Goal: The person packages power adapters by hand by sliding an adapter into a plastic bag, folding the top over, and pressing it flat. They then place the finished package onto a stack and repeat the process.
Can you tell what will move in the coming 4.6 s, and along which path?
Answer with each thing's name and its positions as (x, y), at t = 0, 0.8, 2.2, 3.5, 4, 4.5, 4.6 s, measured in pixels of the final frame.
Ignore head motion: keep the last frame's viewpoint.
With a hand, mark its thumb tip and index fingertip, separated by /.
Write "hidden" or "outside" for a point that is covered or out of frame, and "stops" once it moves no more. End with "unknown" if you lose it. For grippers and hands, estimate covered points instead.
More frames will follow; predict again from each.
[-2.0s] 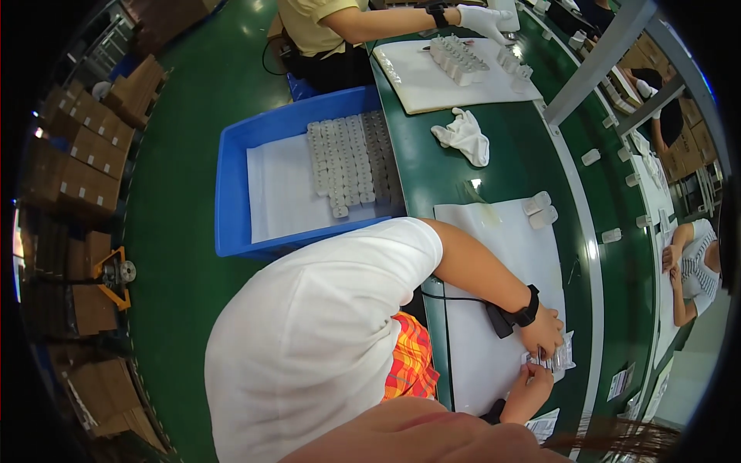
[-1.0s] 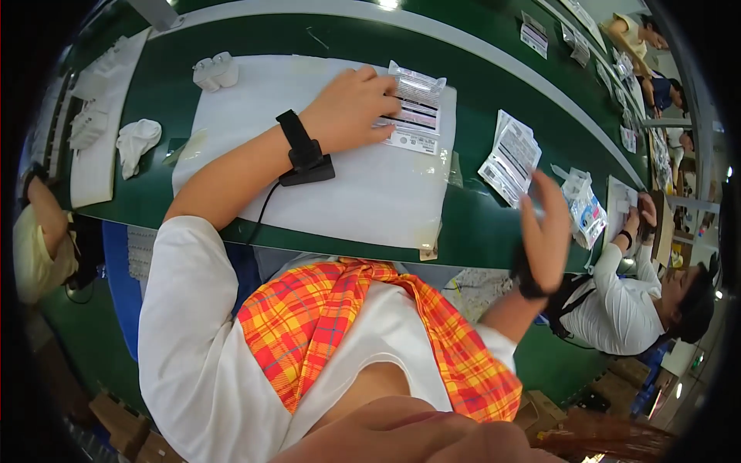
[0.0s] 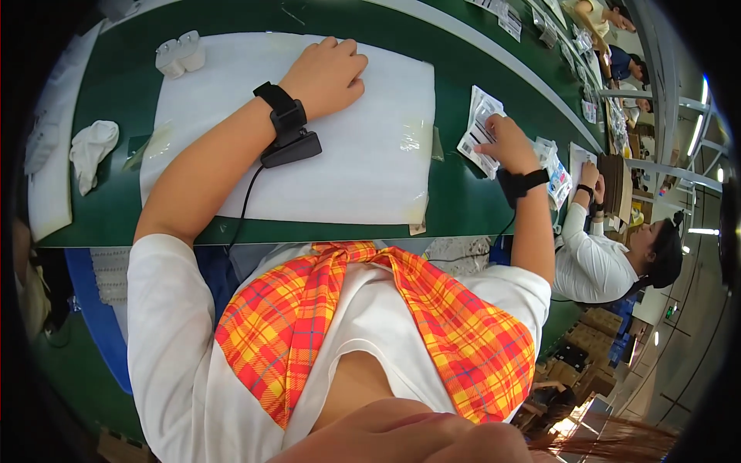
printed plastic bag: (480, 137) (374, 94) (354, 78) (406, 46) (386, 82) (407, 86) (408, 86)
white power adapter: hidden hidden (401, 77) (381, 91) hidden hidden hidden
left hand: (350, 79)/(346, 75) (367, 85)/(373, 68) (372, 101)/(383, 79) (385, 49)/(380, 55) (368, 101)/(379, 96) (374, 105)/(391, 94) (374, 106)/(392, 95)
right hand: (482, 138)/(487, 125) (373, 152)/(359, 133) (403, 98)/(410, 55) (410, 76)/(400, 81) (402, 126)/(391, 110) (401, 122)/(399, 119) (408, 125)/(407, 122)

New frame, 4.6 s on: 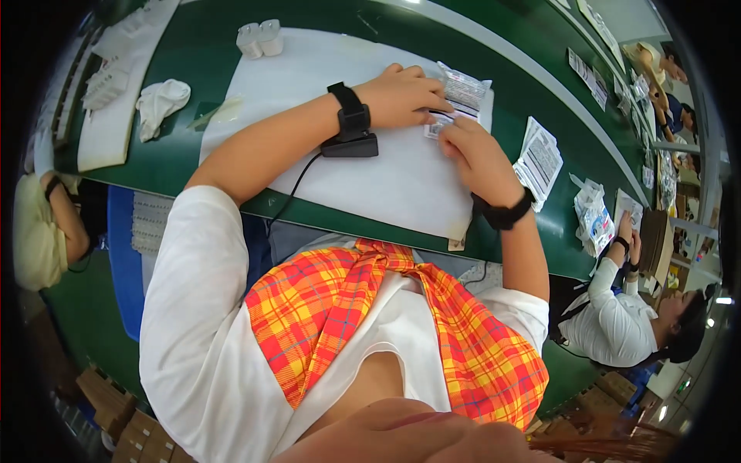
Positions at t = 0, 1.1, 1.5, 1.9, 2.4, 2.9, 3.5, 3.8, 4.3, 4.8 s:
printed plastic bag: (459, 101) (449, 96) (545, 51) (567, 48) stops
printed plastic bag: hidden hidden hidden (523, 181) (424, 104) (420, 84) (425, 96) (437, 97) (420, 94) (416, 72)
white power adapter: hidden hidden hidden hidden outside outside outside outside (436, 71) (418, 117)
left hand: (429, 121)/(446, 113) (413, 107)/(415, 97) (414, 97)/(412, 93) (412, 97)/(411, 93) (419, 69)/(431, 59) (400, 87)/(420, 77) (422, 107)/(428, 86) (428, 110)/(435, 97) (419, 101)/(437, 89) (417, 87)/(432, 72)
right hand: (458, 143)/(457, 140) (466, 105)/(476, 72) (554, 72)/(570, 61) (522, 178)/(530, 167) (417, 111)/(412, 96) (406, 140)/(404, 123) (456, 39)/(442, 32) outside (436, 87)/(444, 43) (426, 130)/(439, 90)

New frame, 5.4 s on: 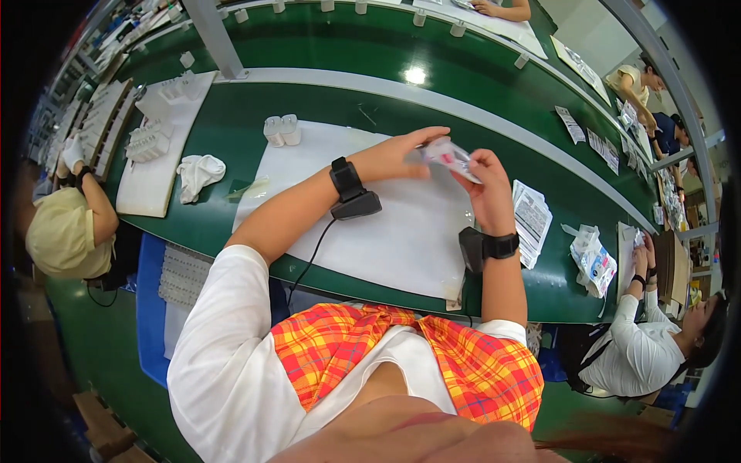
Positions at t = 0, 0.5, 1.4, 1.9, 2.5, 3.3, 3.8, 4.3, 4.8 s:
printed plastic bag: (447, 157) (448, 148) (436, 181) (442, 187) (449, 191) (460, 152) (511, 71) stops
printed plastic bag: hidden hidden hidden hidden hidden hidden (523, 230) (457, 173) (423, 178)
left hand: (431, 167)/(443, 143) (430, 158)/(427, 157) (427, 205)/(440, 193) (419, 200)/(431, 190) (420, 205)/(425, 191) (413, 181)/(411, 178) (411, 177)/(408, 175) (411, 144)/(424, 135) (411, 174)/(430, 159)
right hand: (467, 164)/(466, 153) (451, 170)/(448, 176) (437, 218)/(439, 212) (495, 243)/(494, 240) (564, 285)/(574, 273) (473, 142)/(480, 125) (528, 229)/(535, 222) (461, 182)/(456, 170) (424, 210)/(414, 201)

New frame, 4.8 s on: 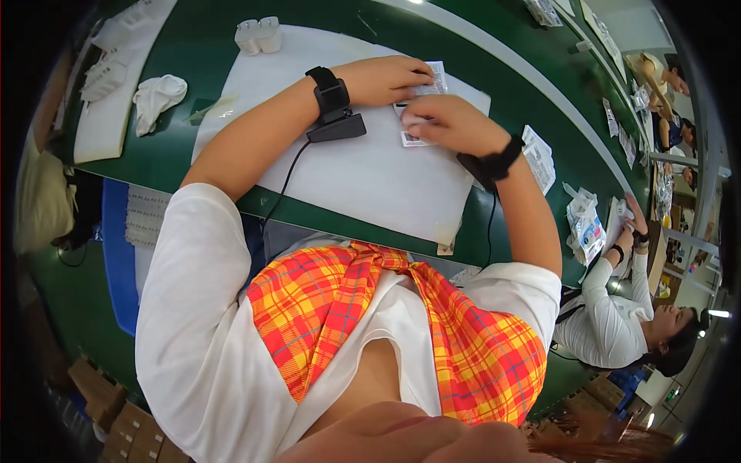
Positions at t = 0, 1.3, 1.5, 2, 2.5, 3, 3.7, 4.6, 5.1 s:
printed plastic bag: (423, 102) (423, 101) (420, 100) (410, 83) (441, 97) (450, 75) (519, 94) (445, 109) (451, 109)
white power adapter: (269, 35) (493, 31) (492, 95) (435, 113) (440, 88) (428, 107) hidden hidden hidden
left hand: (408, 96)/(432, 81) (413, 115)/(419, 107) (416, 111)/(430, 95) (421, 113)/(434, 86) (431, 100)/(446, 73) (448, 74)/(441, 71) (440, 56)/(445, 49) (421, 127)/(433, 116) (422, 127)/(436, 118)
right hand: (421, 139)/(410, 126) (507, 24)/(504, 8) (483, 91)/(500, 72) (420, 136)/(444, 102) (453, 102)/(455, 95) (446, 100)/(442, 93) (524, 107)/(511, 106) (435, 146)/(434, 135) (442, 149)/(443, 144)

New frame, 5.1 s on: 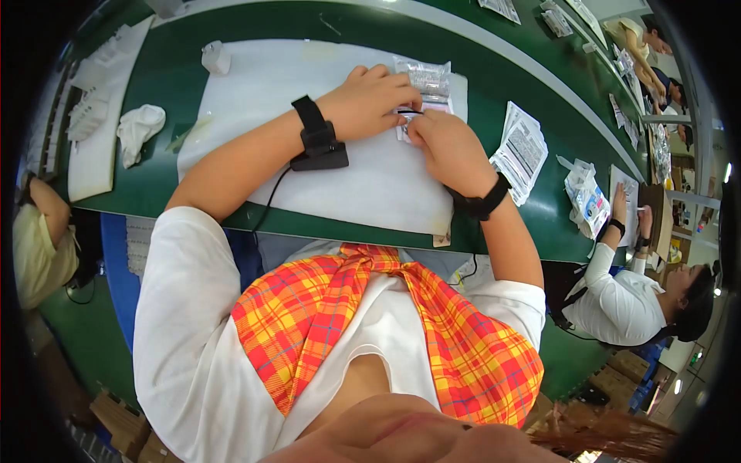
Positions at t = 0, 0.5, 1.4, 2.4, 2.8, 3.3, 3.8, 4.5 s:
printed plastic bag: (425, 97) (416, 105) (471, 56) (533, 35) stops
printed plastic bag: hidden hidden hidden (398, 117) (398, 113) (419, 133) (407, 110) (402, 101)
white power adapter: (215, 58) (215, 58) (215, 58) (215, 58) (215, 58) (215, 58) outside hidden
left hand: (398, 120)/(410, 108) (399, 131)/(404, 111) (384, 95)/(382, 91) (388, 92)/(406, 89) (376, 138)/(406, 91) (408, 122)/(418, 104) (396, 124)/(403, 114) (389, 113)/(410, 82)
right hand: (421, 138)/(421, 134) (563, 260)/(569, 254) (483, 53)/(491, 33) (390, 130)/(383, 114) (416, 220)/(399, 182) (238, 60)/(235, 29) outside (409, 128)/(428, 101)

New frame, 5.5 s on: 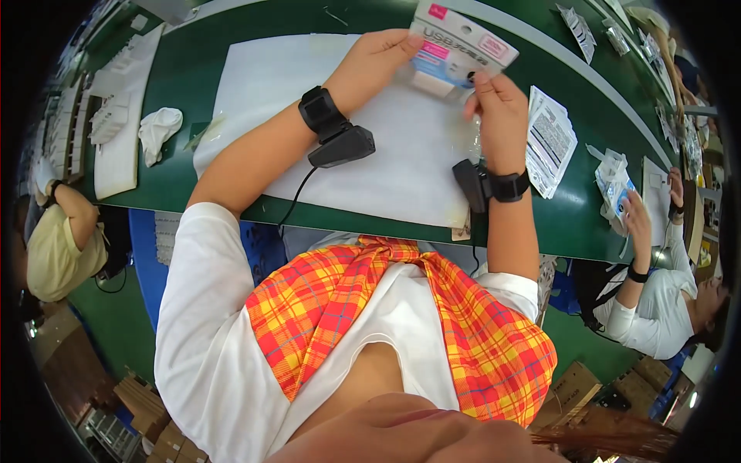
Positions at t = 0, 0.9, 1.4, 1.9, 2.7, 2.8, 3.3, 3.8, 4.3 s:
printed plastic bag: (457, 52) (448, 88) (446, 93) (442, 92) (558, 15) stops
printed plastic bag: hidden hidden hidden hidden (540, 155) (540, 156) (430, 104) (434, 101) (437, 106)
left hand: (424, 41)/(430, 47) (424, 108)/(434, 97) (429, 112)/(434, 92) (415, 104)/(419, 86) (401, 86)/(399, 81) (403, 86)/(401, 81) (412, 83)/(439, 68) (423, 130)/(439, 87) (438, 122)/(459, 101)
right hand: (475, 75)/(463, 79) (441, 134)/(440, 128) (579, 287)/(586, 283) (491, 112)/(501, 81) (543, 156)/(550, 145) (539, 165)/(546, 154) (421, 122)/(412, 108) (460, 219)/(439, 178) outside

